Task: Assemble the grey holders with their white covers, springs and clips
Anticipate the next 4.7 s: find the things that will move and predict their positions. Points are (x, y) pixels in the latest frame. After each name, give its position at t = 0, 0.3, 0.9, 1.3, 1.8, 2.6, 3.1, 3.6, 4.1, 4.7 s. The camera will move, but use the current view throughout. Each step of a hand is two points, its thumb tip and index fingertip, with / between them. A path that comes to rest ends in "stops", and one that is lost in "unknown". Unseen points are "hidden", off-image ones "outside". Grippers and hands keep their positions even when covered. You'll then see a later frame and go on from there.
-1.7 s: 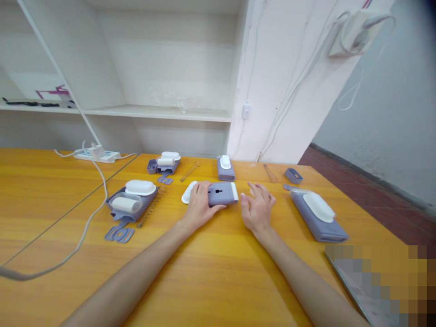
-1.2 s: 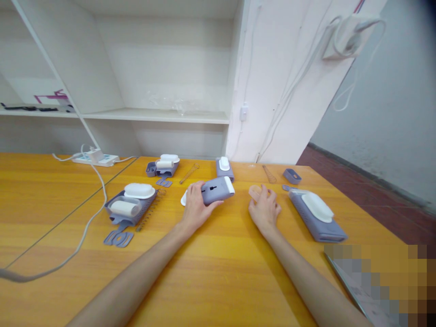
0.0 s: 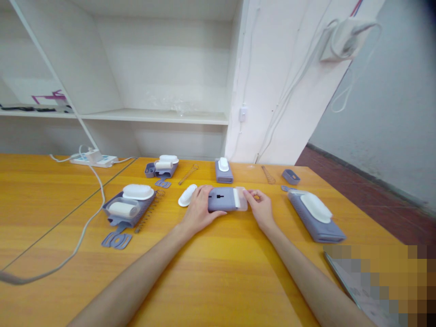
clear plastic cap: (242, 199) (240, 200) (238, 196) (235, 196) (234, 202) (231, 193) (230, 193) (241, 191) stops
white oval cover: (187, 195) (187, 195) (187, 195) (187, 195) (187, 195) (187, 195) (187, 195) (188, 191) (196, 190) (201, 187)
left hand: (224, 212)/(216, 189) (224, 213)/(217, 189) (224, 210)/(214, 188) (221, 210)/(212, 188) (222, 215)/(214, 191) (218, 205)/(212, 203) (217, 204)/(212, 208) (206, 198)/(205, 192) (204, 199)/(199, 189) (201, 194)/(201, 183)
right hand: (246, 191)/(250, 199) (244, 193)/(245, 202) (241, 196)/(239, 196) (230, 211)/(231, 196) (229, 216)/(236, 211) (236, 206)/(242, 213) (237, 207)/(232, 190) (237, 203)/(235, 197) stops

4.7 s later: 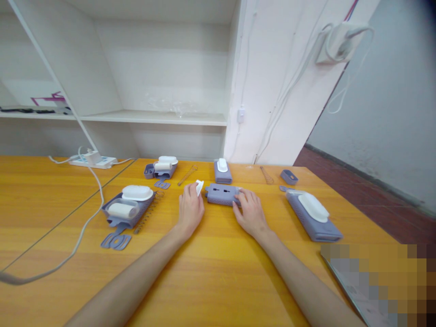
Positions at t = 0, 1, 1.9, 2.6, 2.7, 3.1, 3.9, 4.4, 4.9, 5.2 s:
grey holder body: (221, 194) (222, 200) stops
white oval cover: (199, 187) (212, 190) (217, 195) stops
left hand: (199, 195)/(200, 184) (209, 198)/(211, 187) (214, 203)/(216, 196) (213, 199)/(209, 190) (212, 199)/(208, 189) (211, 198)/(210, 190) (211, 199)/(211, 191) (210, 198)/(210, 190) (219, 205)/(206, 190) (219, 206)/(206, 195)
right hand: (236, 203)/(235, 199) (234, 206)/(232, 203) (233, 207)/(232, 204) (233, 207)/(231, 204) (233, 207)/(231, 203) (232, 208)/(229, 201) (230, 210)/(227, 193) (229, 212)/(227, 196) (231, 207)/(232, 191) (229, 209)/(232, 191)

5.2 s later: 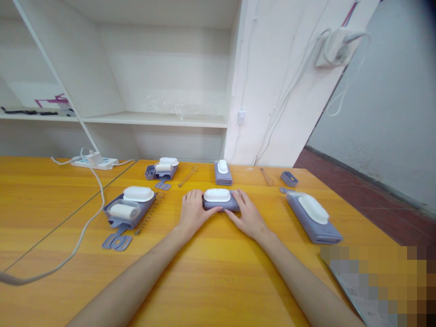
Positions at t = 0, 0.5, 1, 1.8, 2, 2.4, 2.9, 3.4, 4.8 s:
grey holder body: (220, 203) (221, 205) (220, 206) (220, 204) (217, 201) (216, 200) (215, 199) stops
metal coil spring: (266, 177) (266, 177) (266, 177) (266, 177) (266, 177) (266, 177) (261, 173) (238, 182) (241, 192)
flat grey clip: (284, 191) (284, 191) (284, 191) (284, 191) (284, 191) (284, 191) (283, 190) (265, 198) (238, 216)
right hand: (229, 211)/(232, 193) (230, 211)/(231, 195) (229, 212)/(230, 194) (230, 209)/(231, 192) (239, 198)/(241, 187) (256, 186)/(262, 177) (259, 185)/(263, 182) (237, 199)/(240, 192) (244, 192)/(243, 188)

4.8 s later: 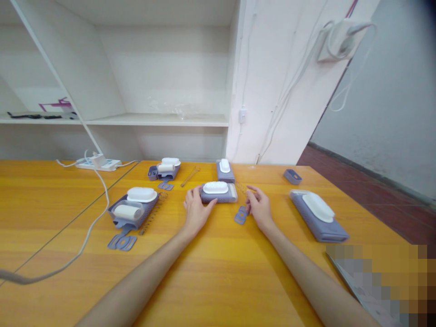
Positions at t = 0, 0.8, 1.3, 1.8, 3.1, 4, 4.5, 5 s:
metal coil spring: (244, 192) (264, 180) (260, 180) (265, 193) (252, 206) (245, 214) (243, 217) (241, 220)
flat grey clip: (241, 215) (234, 212) (234, 214) (232, 212) (224, 204) stops
left hand: (214, 199)/(203, 187) (230, 218)/(227, 216) (233, 223)/(228, 213) (230, 219)/(226, 212) (221, 202)/(222, 198) (223, 205)/(222, 199) stops
right hand: (247, 191)/(246, 187) (250, 190)/(258, 190) (244, 191)/(249, 191) (239, 195)/(245, 197) (229, 205)/(233, 199) (227, 209)/(226, 202) (226, 211)/(225, 204) (224, 212)/(224, 203)

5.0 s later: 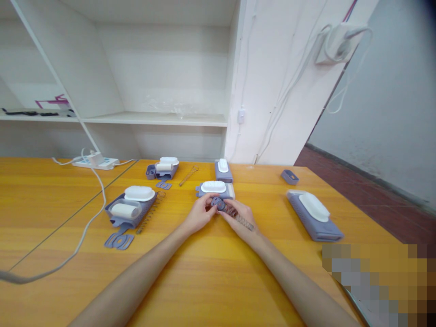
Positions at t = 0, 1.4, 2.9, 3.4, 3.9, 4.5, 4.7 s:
metal coil spring: (238, 218) (236, 209) (225, 197) (228, 207) (231, 205) (226, 199) (220, 198)
right hand: (221, 212)/(222, 202) (221, 211)/(219, 204) (223, 210)/(222, 203) (225, 207)/(222, 207) (225, 208)/(224, 209) stops

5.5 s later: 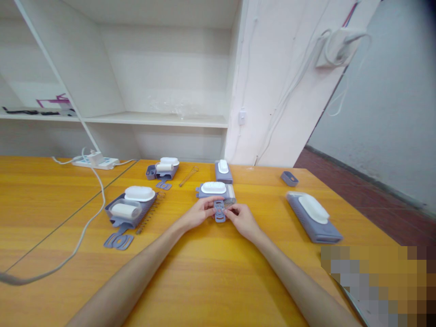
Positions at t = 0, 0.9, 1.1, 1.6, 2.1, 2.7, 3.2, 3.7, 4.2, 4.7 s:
metal coil spring: (227, 204) (225, 199) (219, 196) (208, 185) (232, 213) (255, 181) (275, 171) (279, 176) (255, 179) (240, 176)
flat grey clip: (219, 212) (221, 210) (220, 208) (218, 214) (224, 231) (251, 171) (276, 160) (277, 170) (253, 171) (233, 163)
grey oval end cap: (290, 179) (290, 179) (290, 179) (290, 179) (290, 179) (290, 179) (290, 179) (286, 174) (275, 181) (232, 208)
left hand: (221, 210)/(225, 199) (222, 212)/(226, 198) (227, 217)/(226, 200) (223, 203)/(220, 213) (228, 216)/(219, 225) (224, 208)/(220, 218) (225, 210)/(221, 219) (225, 210)/(221, 219) (226, 212)/(221, 220) (234, 233)/(236, 210)
right hand: (223, 211)/(223, 215) (225, 208)/(225, 212) (225, 208)/(225, 213) (235, 206)/(237, 192) (227, 209)/(223, 202) (255, 187)/(254, 178) (272, 175)/(275, 179) (279, 181)/(281, 183) (258, 184)/(260, 186) (236, 182)/(235, 186)

